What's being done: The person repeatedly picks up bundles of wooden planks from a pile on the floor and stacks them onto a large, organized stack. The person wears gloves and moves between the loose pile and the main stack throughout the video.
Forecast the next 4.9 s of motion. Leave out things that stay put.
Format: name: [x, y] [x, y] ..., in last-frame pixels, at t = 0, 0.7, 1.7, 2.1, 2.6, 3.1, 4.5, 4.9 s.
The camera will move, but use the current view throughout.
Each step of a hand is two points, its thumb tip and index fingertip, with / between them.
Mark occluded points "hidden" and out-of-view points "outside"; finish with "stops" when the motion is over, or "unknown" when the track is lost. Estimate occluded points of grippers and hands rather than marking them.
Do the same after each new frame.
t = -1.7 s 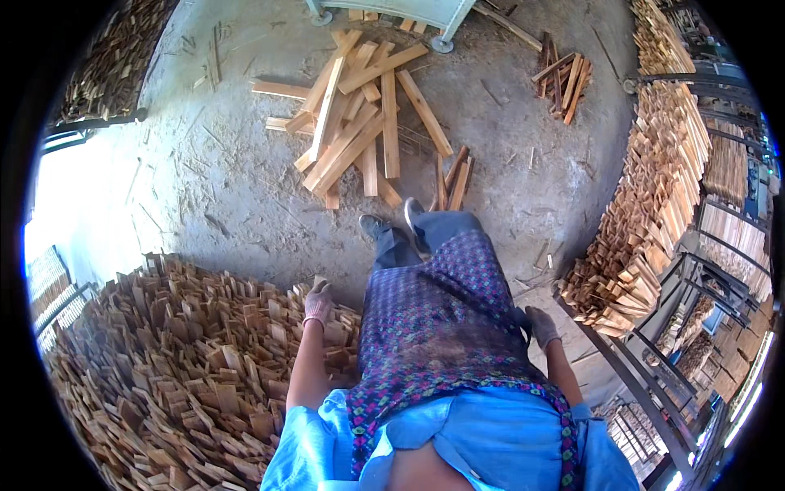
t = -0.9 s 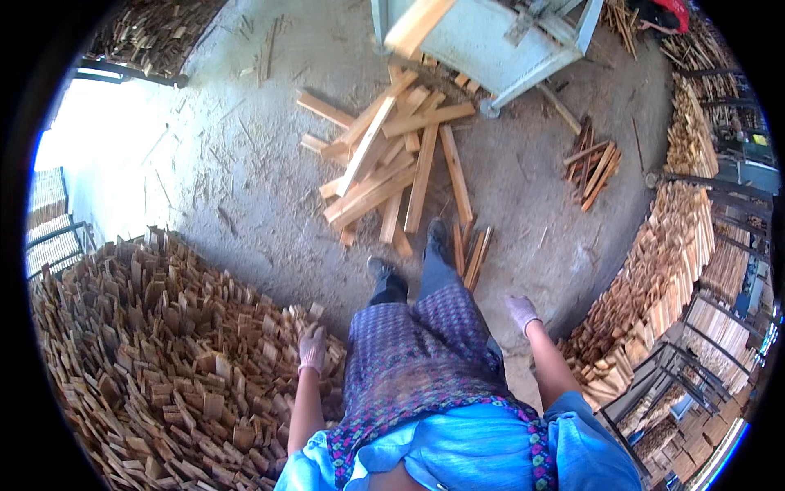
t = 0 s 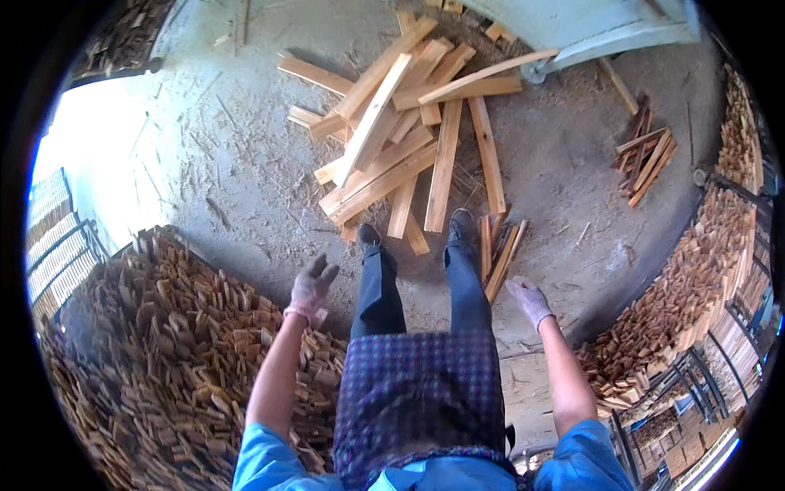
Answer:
bundle of wooden planks: [411, 123] [413, 146] [402, 151] [428, 164] [414, 182] stops
left hand: [337, 269]/[324, 254] [359, 103]/[341, 90] [415, 148]/[385, 124] [437, 177]/[425, 184] [404, 168]/[389, 148] [400, 164]/[399, 151] [406, 189]/[403, 187] [402, 158]/[408, 161]
right hand: [511, 279]/[509, 278] [443, 154]/[445, 160] [428, 130]/[431, 128] [442, 174]/[444, 177] [424, 199]/[427, 205] [423, 194]/[429, 188] [409, 186]/[444, 188] [437, 158]/[458, 154]

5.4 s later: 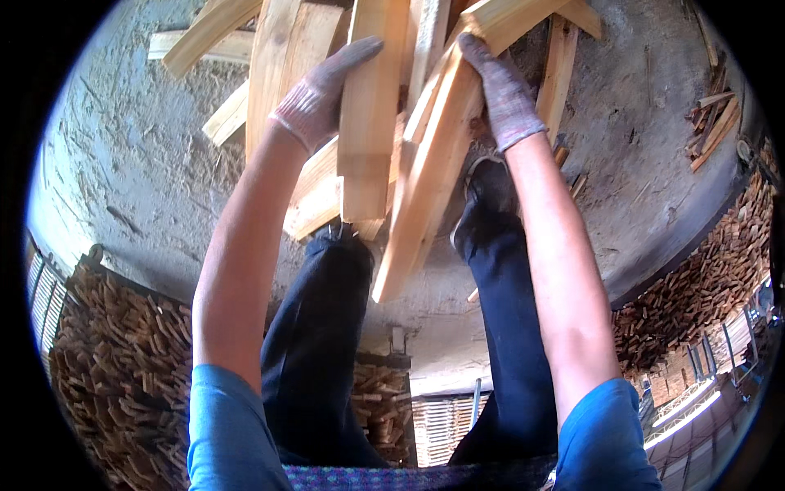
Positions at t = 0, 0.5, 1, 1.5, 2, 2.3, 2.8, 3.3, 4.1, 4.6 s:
bundle of wooden planks: [411, 110] [487, 151] [571, 327] [544, 435] [521, 411] [477, 339] [481, 337] [454, 472] hidden hidden
left hand: [376, 46]/[387, 63] [399, 19]/[420, 33] [554, 397]/[541, 321] outside/[535, 441] [489, 435]/[508, 412] [466, 365]/[487, 341] [475, 365]/[495, 344] outside/[496, 464] unknown
right hand: [459, 43]/[469, 41] [568, 7]/[529, 4] [694, 239]/[602, 208] [660, 412]/[611, 330] [541, 379]/[539, 358] [514, 343]/[515, 325] [516, 355]/[510, 336] outside/[512, 446] unknown

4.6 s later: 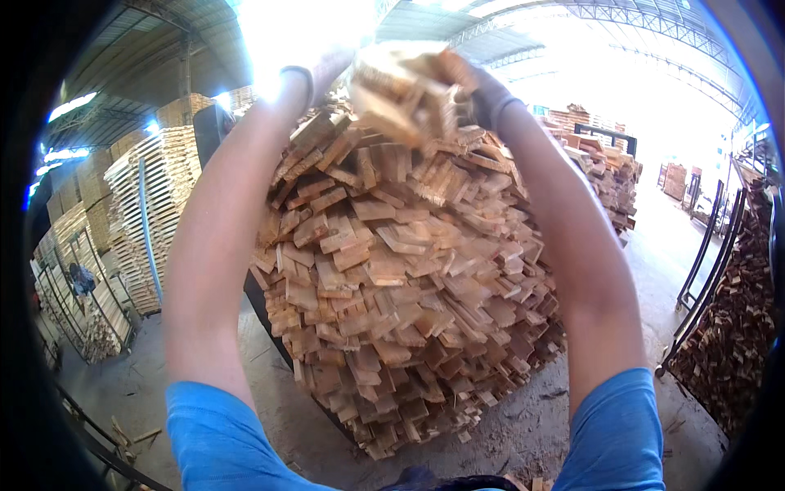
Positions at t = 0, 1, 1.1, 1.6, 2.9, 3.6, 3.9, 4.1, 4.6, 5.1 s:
left hand: [378, 39]/[366, 57] [328, 246]/[335, 208] [413, 341]/[431, 310] [489, 484]/[489, 478] outside outside outside outside outside outside
right hand: [442, 57]/[438, 70] [391, 235]/[406, 193] [433, 345]/[458, 316] unknown

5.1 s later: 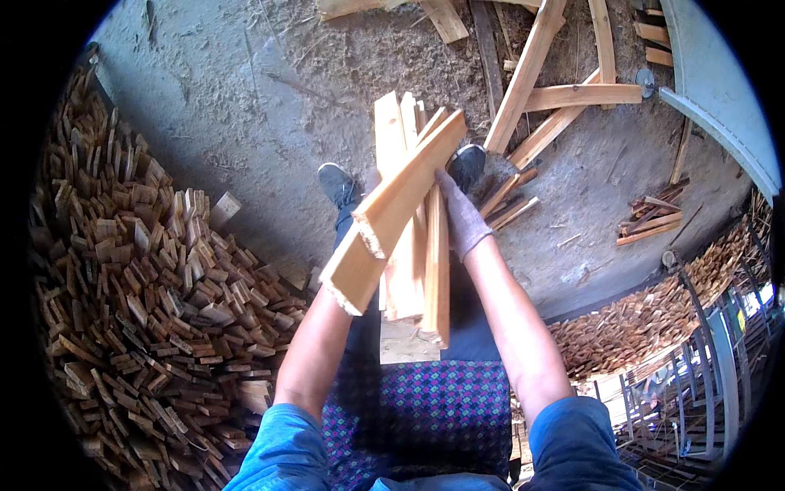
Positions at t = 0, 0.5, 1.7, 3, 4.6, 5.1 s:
bundle of wooden planks: [405, 215] [400, 288] hidden hidden hidden hidden
left hand: [408, 177]/[429, 192] [419, 258]/[401, 220] unknown
right hand: [443, 168]/[422, 177] [434, 248]/[428, 228] unknown

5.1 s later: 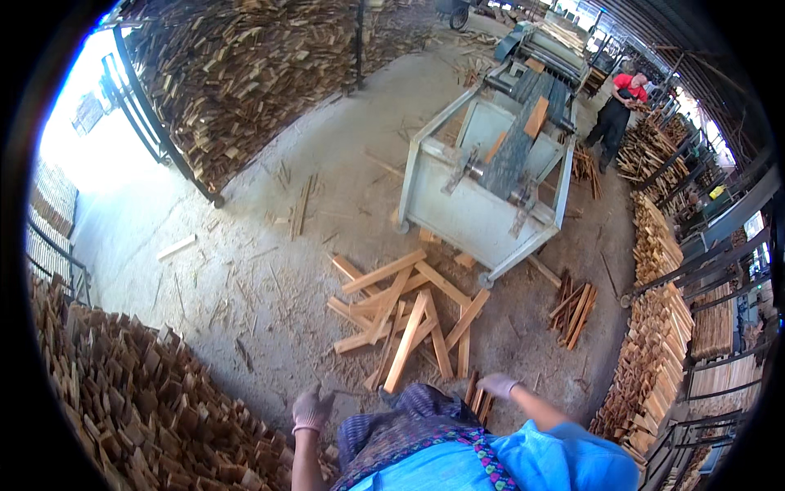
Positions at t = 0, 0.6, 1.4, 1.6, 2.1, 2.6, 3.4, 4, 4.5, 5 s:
bundle of wooden planks: [405, 319] [405, 319] [405, 319] [405, 319] [405, 319] [405, 319] [405, 319] [374, 319] [366, 311] [366, 310]
thin wooden strip: hidden hidden hidden hidden hidden hidden [382, 336] [384, 352] [386, 367] [386, 367]
left hand: [322, 401]/[307, 393] [256, 377]/[258, 380] [229, 292]/[228, 296] [254, 277]/[251, 280] [299, 269]/[300, 267] [312, 320]/[314, 315] [374, 345]/[386, 345] [349, 287]/[343, 271] [354, 292]/[350, 282] [367, 301]/[362, 299]
right hand: [468, 384]/[470, 387] [419, 357]/[422, 367] [313, 422]/[316, 429] [286, 451]/[293, 453] [283, 394]/[289, 405] [349, 363]/[365, 368] [370, 363]/[381, 365] [404, 378]/[423, 382] [377, 364]/[384, 372] [370, 319]/[374, 335]

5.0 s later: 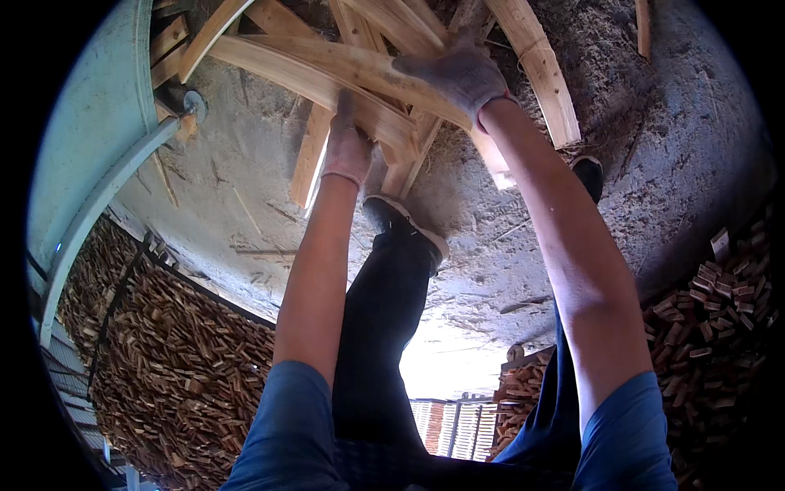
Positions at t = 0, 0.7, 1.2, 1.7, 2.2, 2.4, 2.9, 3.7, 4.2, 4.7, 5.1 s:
bundle of wooden planks: [374, 86] [407, 115] [411, 123] [408, 129] [392, 169] [391, 302] [458, 469] [475, 360] outside hidden hidden
left hand: [346, 90]/[356, 90] [408, 130]/[402, 119] [364, 112]/[383, 104] [376, 114]/[386, 103] [363, 126]/[378, 116] [379, 201]/[402, 184] [460, 401]/[472, 378] [442, 340]/[451, 329] [442, 471]/[462, 430] unknown
right hand: [402, 67]/[451, 43] [520, 82]/[549, 61] [452, 119]/[451, 111] [435, 108]/[428, 103] [442, 144]/[437, 132] [457, 247]/[473, 236] [499, 456]/[495, 426] [477, 368]/[473, 337] [456, 483]/[498, 440] unknown

